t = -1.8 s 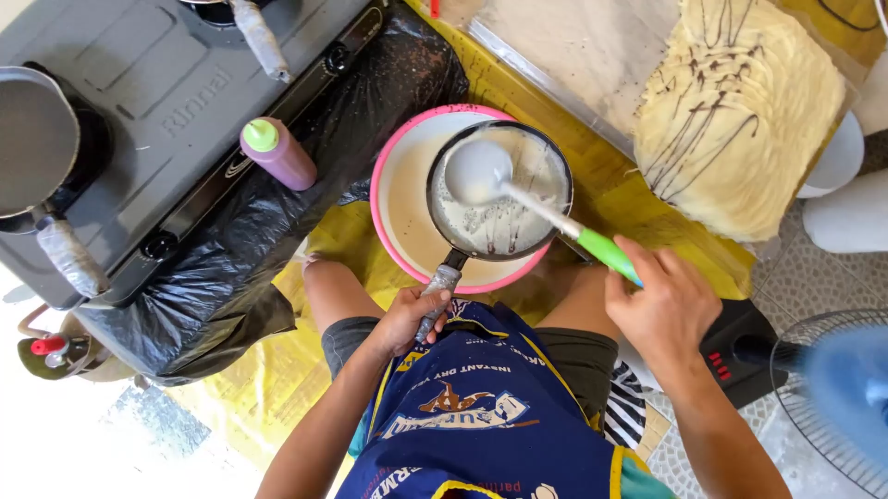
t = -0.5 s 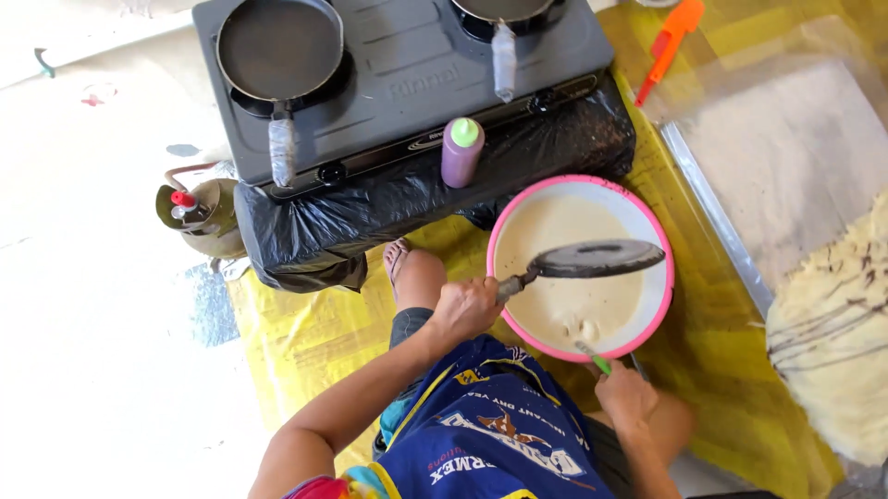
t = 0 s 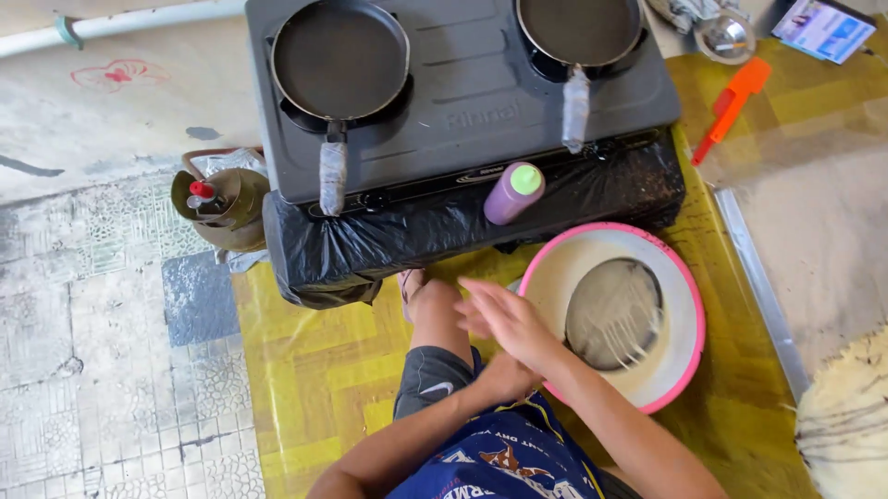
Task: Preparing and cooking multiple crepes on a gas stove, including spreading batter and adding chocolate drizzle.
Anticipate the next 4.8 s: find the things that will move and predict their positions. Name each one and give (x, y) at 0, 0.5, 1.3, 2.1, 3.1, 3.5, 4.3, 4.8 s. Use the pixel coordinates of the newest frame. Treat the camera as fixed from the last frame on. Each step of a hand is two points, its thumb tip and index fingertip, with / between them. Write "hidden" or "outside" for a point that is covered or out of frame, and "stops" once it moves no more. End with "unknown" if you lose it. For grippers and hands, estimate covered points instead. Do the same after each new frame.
black frying pan with wrapped handle: (613, 313) (614, 211) (336, 72) stops
black frying pan with wrapped handle: (340, 58) (341, 25) (509, 146) (386, 200) (629, 342) (523, 243) (541, 266) (593, 286)
ladle with green handle: hidden hidden hidden hidden (640, 430) (640, 430) (599, 402) (688, 384)
purple squeeze bottle with green cap: (512, 195) (512, 195) hidden (519, 200) (714, 476) (663, 321) (502, 195) (502, 195)
left hand: (547, 368)/(536, 377) (499, 294)/(494, 303) (293, 180)/(357, 211) (403, 360)/(402, 339) (555, 416)/(542, 421) (486, 366)/(476, 376) (493, 372)/(476, 390) (537, 351)/(501, 342)
right hand: (473, 296)/(458, 283) (317, 99)/(317, 127) (604, 271)/(518, 290) (498, 205)/(543, 177) (662, 469)/(697, 439) (634, 314)/(674, 283) (613, 429)/(617, 433) (738, 447)/(743, 442)

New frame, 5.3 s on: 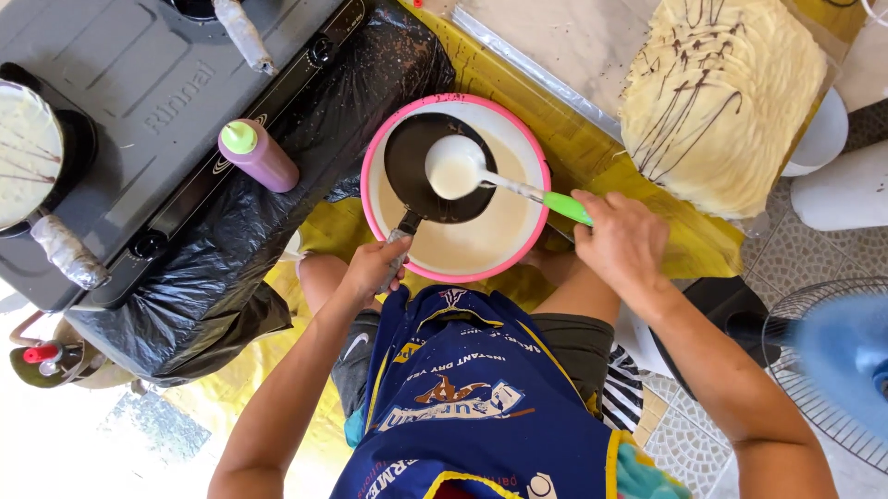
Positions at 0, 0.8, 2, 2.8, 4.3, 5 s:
black frying pan with wrapped handle: (438, 168) (401, 129) (477, 166) (382, 228) (273, 35) outside
black frying pan with wrapped handle: (236, 25) (236, 25) (236, 25) (236, 25) outside outside
ladle with green handle: (516, 189) (493, 151) (526, 158) (515, 255) (517, 269) (517, 269)
left hand: (409, 238)/(406, 259) (416, 251)/(424, 261) (434, 266)/(433, 282) (371, 275)/(378, 286) (359, 155)/(359, 184) (208, 21)/(282, 51)
right hand: (580, 229)/(577, 201) (579, 204)/(562, 176) (590, 222)/(591, 189) (551, 272)/(537, 252) outside (519, 101)/(488, 107)

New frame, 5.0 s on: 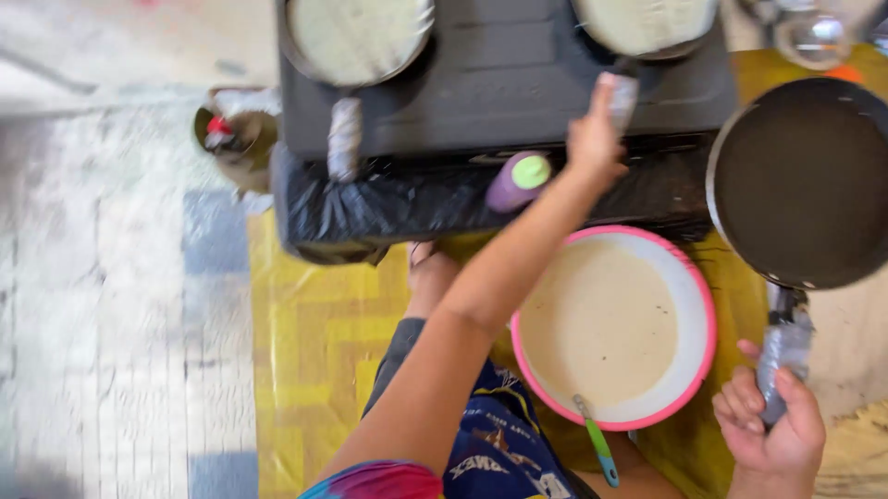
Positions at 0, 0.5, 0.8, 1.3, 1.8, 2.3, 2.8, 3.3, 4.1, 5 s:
black frying pan with wrapped handle: (647, 21) (615, 131) stops
black frying pan with wrapped handle: (808, 183) (533, 157) (458, 209) (468, 213) (360, 188) (549, 306) (587, 322) (334, 163) (557, 300) (625, 319)
ladle with green handle: (594, 432) (594, 432) (594, 432) (594, 432) (594, 432) (594, 432) (594, 432) (602, 421) (615, 402) (687, 423)
purple squeeze bottle with green cap: (516, 183) hidden hidden hidden (511, 181) (600, 383) (657, 461) (519, 202) (495, 179) (495, 179)
left hand: (607, 78)/(615, 126) (524, 361)/(527, 348) (432, 370)/(430, 358) (426, 364)/(424, 356) (343, 333)/(353, 338) (469, 381)/(452, 392) (494, 389)/(480, 398) (346, 341)/(350, 352) (475, 358)/(448, 372) (539, 341)/(520, 351)
right hand: (780, 376)/(742, 345) (552, 338)/(526, 354) (434, 259)/(458, 174) (420, 253)/(430, 177) (482, 190)/(539, 162) (565, 387)/(590, 343) (605, 447)/(645, 399) (491, 213)/(543, 182) (623, 418)/(622, 421) (689, 483)/(714, 470)

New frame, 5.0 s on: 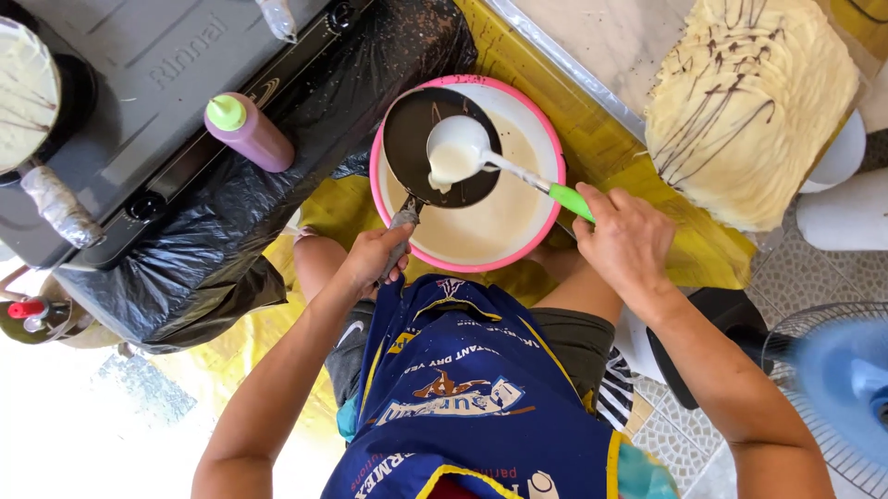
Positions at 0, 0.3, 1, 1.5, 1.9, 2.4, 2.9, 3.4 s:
black frying pan with wrapped handle: (440, 147) (414, 141) (476, 141) (491, 178) (508, 164) (475, 163) (475, 161) (461, 154)
ladle with green handle: (524, 175) (533, 142) (510, 170) (541, 167) (561, 155) (573, 157) (533, 244) (522, 248)
left hand: (411, 225)/(408, 247) (390, 228)/(399, 250) (431, 218)/(441, 245) (442, 245)/(433, 266) (452, 258)/(449, 279) (423, 258)/(414, 277) (407, 253)/(377, 260) (429, 257)/(411, 266)
right hand: (579, 220)/(582, 194) (597, 194)/(590, 166) (573, 222)/(570, 194) (570, 221)/(579, 196) (595, 220)/(611, 191) (612, 223)/(625, 201) (558, 263)/(561, 256) (528, 266)/(538, 245)

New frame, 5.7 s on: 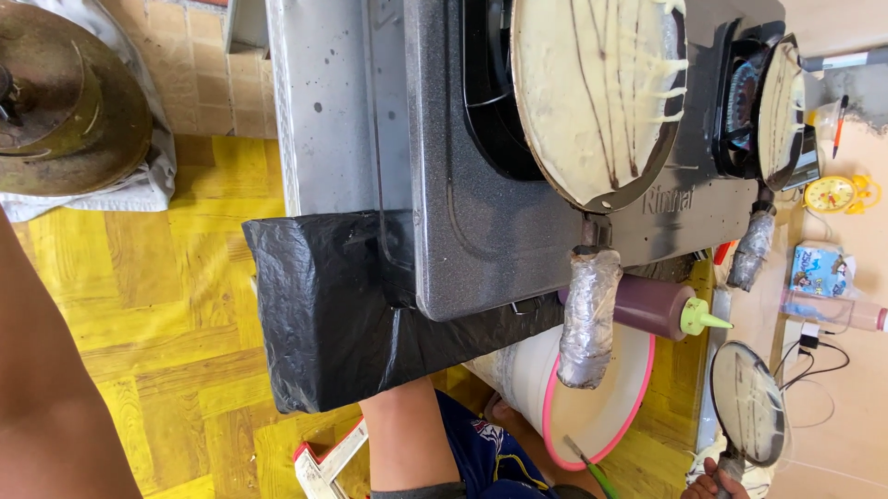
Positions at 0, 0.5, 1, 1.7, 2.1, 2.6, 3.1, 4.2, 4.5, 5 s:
black frying pan with wrapped handle: (597, 94) (597, 94) (597, 94) (653, 67) hidden (827, 320) (853, 494) (764, 333) (618, 363) (634, 403)
black frying pan with wrapped handle: hidden hidden (702, 401) (723, 255) (521, 27) (506, 35) stops
ladle with green handle: (591, 467) (591, 467) (591, 467) (591, 467) (591, 467) (591, 467) (601, 483) (584, 473) stops
purple squeeze bottle with green cap: (645, 306) (645, 306) (645, 306) (645, 306) (645, 306) (645, 306) (645, 306) (645, 306) (645, 306) (730, 471)

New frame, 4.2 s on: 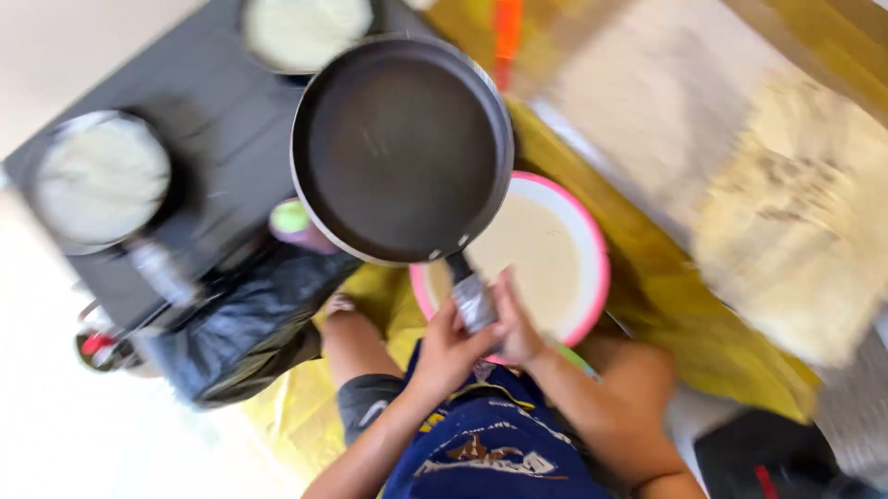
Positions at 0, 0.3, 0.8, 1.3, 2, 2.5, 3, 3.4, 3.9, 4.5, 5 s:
black frying pan with wrapped handle: (402, 150) (166, 292) (339, 286) (453, 287) (27, 356) (78, 327) (80, 338) (270, 279) (460, 272) (497, 259) (468, 231)
black frying pan with wrapped handle: (305, 28) (305, 28) (305, 28) (305, 28) (305, 28) (317, 46) (241, 127) (245, 143) stops
ladle with green handle: (572, 358) (572, 358) (572, 358) (572, 358) (572, 358) (572, 358) (572, 358) (572, 358) (582, 301) (574, 300) (577, 242)
purple squeeze bottle with green cap: (298, 226) (298, 226) (417, 286) (518, 295) (319, 235) (311, 237) stops
left hand: (506, 323)/(485, 288) (302, 420)/(287, 409) (369, 399)/(360, 438) (447, 394)/(437, 404) (192, 462)/(216, 481) (226, 440)/(236, 444) (226, 453)/(239, 456) (320, 429)/(327, 430) (432, 360)/(414, 386) (451, 322)/(443, 340) (432, 313)/(440, 335)
right hand: (481, 281)/(470, 310) (338, 273)/(362, 216) (408, 326)/(411, 244) (534, 328)/(536, 272) (311, 263)/(326, 211) (327, 98)/(332, 119) (323, 180)/(331, 202) (476, 278)/(490, 253) (613, 321)/(614, 317) (633, 352)/(638, 323) (639, 306)/(637, 281)

